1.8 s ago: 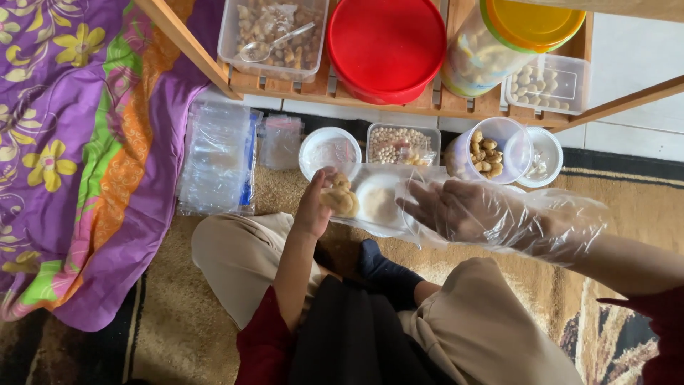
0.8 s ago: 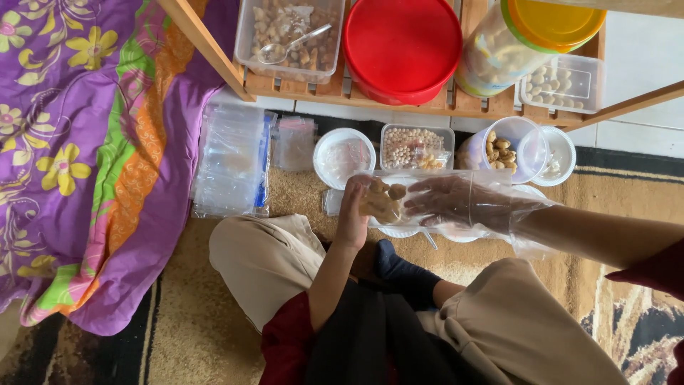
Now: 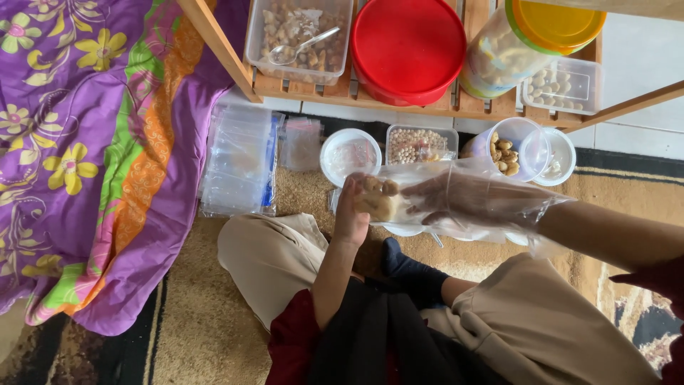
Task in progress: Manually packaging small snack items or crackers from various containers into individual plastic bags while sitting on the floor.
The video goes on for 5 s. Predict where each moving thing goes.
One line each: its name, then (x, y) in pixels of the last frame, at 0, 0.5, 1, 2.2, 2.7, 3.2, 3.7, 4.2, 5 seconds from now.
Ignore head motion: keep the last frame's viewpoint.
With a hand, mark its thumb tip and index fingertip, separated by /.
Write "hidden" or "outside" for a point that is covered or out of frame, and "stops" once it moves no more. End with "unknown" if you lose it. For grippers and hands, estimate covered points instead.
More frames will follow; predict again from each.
clear zip bag of snacks: (401, 198) (305, 179) (272, 179) (262, 176) (263, 176) (272, 169) (271, 164) (257, 161) (266, 166)
round yellow lid: (556, 14) (556, 14) (556, 20) (528, 140) (522, 143) (516, 139) (520, 138) (512, 141) (512, 141)
left hand: (352, 178)/(366, 177) (274, 177)/(288, 186) (249, 180)/(265, 179) (245, 177)/(256, 183) (244, 178)/(254, 185) (259, 173)/(267, 183) (256, 174)/(268, 178) (247, 170)/(263, 163) (263, 172)/(276, 163)
right hand: (418, 200)/(405, 187) (497, 122)/(478, 88) (565, 41)/(561, 37) (510, 166)/(523, 141) (550, 145)/(553, 132) (539, 141)/(534, 135) (555, 139)/(534, 143) (543, 137)/(526, 122) (554, 159)/(553, 145)

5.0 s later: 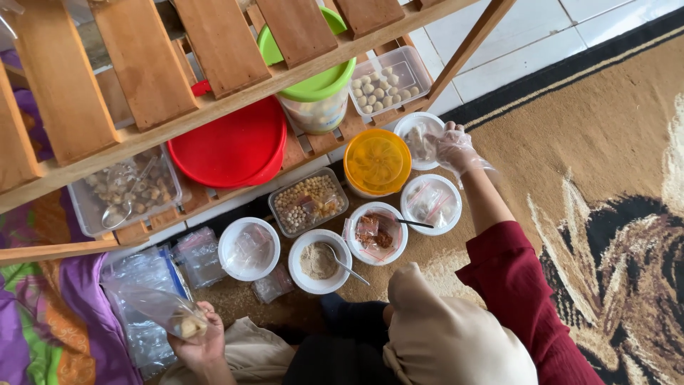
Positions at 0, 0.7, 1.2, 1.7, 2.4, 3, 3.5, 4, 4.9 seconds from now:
clear zip bag of snacks: (171, 315) (143, 360) (141, 363) (150, 351) stops
clear rectangular lid: (389, 82) (391, 78) (396, 67) hidden hidden (366, 23) (366, 23) (376, 42) (393, 77)
left hand: (169, 324)/(181, 305) (147, 373)/(155, 342) (144, 369)/(150, 343) (147, 363)/(154, 338) stops
right hand: (432, 143)/(427, 129) (383, 101)/(376, 102) (388, 81)/(381, 84) (318, 76)/(312, 82) (398, 69)/(381, 72) (387, 80)/(387, 80) (394, 98)/(398, 99) (356, 73)/(355, 60) (387, 83)/(392, 101)

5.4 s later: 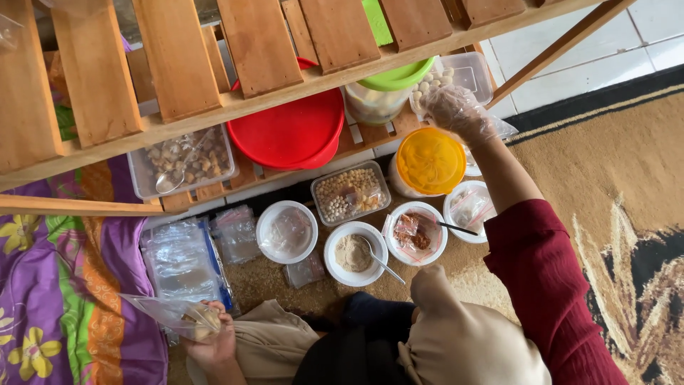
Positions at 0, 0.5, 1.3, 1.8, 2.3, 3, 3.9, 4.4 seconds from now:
clear zip bag of snacks: (186, 318) (187, 316) (296, 280) (286, 288) (298, 328) (350, 302) (333, 302) (337, 305)
clear rectangular lid: (454, 82) (455, 78) (451, 103) stops
left hand: (182, 327)/(191, 305) (184, 326)/(192, 304) (251, 283)/(265, 275) (242, 321)/(245, 301) (253, 310)/(267, 298) (309, 301)/(315, 286) (312, 311)/(301, 289) (317, 311)/(307, 290)
right hand: (430, 101)/(432, 107) (434, 95)/(416, 79) (376, 235)/(363, 235) (327, 308)/(314, 301) (349, 334)/(326, 330) (343, 323)/(337, 317) (348, 302)/(331, 299) (351, 326)/(317, 302)

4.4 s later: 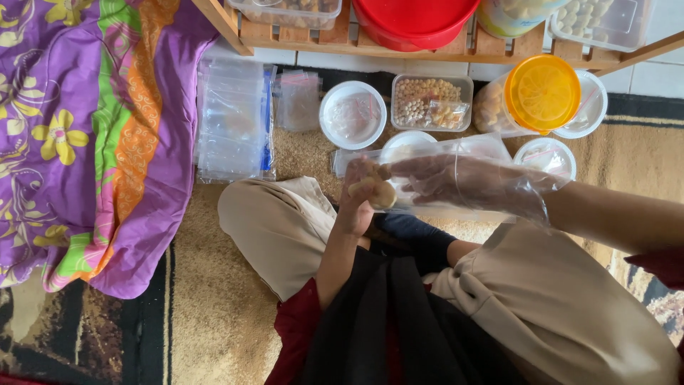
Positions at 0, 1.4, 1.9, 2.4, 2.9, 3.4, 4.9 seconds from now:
clear zip bag of snacks: (398, 180) (315, 147) (279, 156) (286, 167) (294, 172) (306, 170) (323, 166)
small packet of white snacks: (587, 108) (587, 108) (587, 108) (587, 108) (587, 108) hidden (549, 92)
left hand: (366, 184)/(362, 162) (277, 147)/(302, 129) (269, 154)/(290, 144) (278, 164)/(297, 153) (289, 167)/(304, 154) (296, 167)/(311, 153) (290, 160)/(313, 149)
right hand: (421, 193)/(385, 165) (499, 132)/(461, 99) (630, 139)/(632, 126) (546, 166)/(580, 164) (575, 174)/(597, 162) (564, 74)/(572, 61) (577, 72)/(568, 80)

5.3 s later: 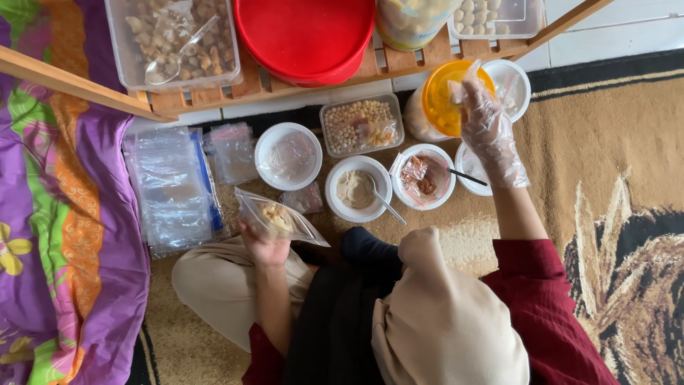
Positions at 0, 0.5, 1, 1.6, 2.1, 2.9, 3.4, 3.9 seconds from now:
clear zip bag of snacks: (278, 218) (296, 214) (309, 206) (304, 207) (307, 221) (346, 216) stops
small packet of white snacks: (462, 90) (430, 125) (349, 181) (331, 201) (348, 201) (340, 217) (328, 228) (339, 220)
left hand: (235, 220)/(257, 203) (248, 214)/(272, 210) (256, 212)/(276, 195) (252, 215)/(273, 203) (266, 208)/(289, 201) (292, 210)/(307, 199) (297, 208)/(309, 199) (298, 208)/(310, 200)
right hand: (458, 107)/(460, 88) (440, 131)/(435, 110) (338, 211)/(330, 186) (341, 205)/(329, 194) (345, 219)/(331, 207) (340, 229)/(330, 210) (309, 249)/(303, 227) (324, 236)/(332, 212)

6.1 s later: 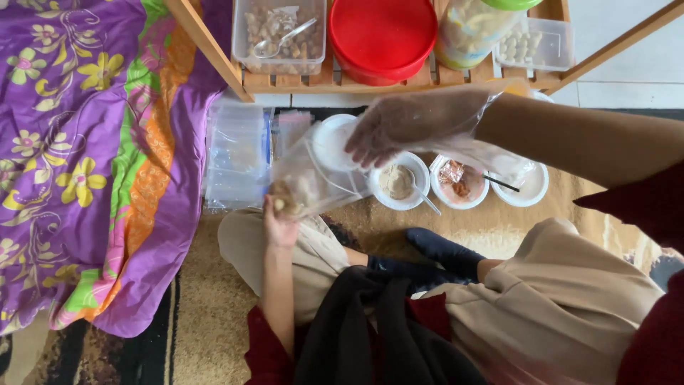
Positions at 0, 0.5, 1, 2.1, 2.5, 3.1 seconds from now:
clear zip bag of snacks: (308, 184) (296, 173) (298, 168) (378, 166) (373, 171) (376, 173)
small packet of yellow crackers: (423, 129) (423, 129) (424, 122) (466, 81) (469, 87) (438, 106)
left hand: (265, 189)/(278, 186) (256, 182)/(270, 189) (262, 177)/(276, 179) (343, 176)/(346, 172) (341, 186)/(339, 176) (340, 171)/(354, 181)
right hand: (368, 149)/(346, 153) (422, 131)/(424, 115) (417, 139)/(420, 131) (447, 95)/(460, 69) (453, 84)/(458, 77) (427, 111)/(431, 85)

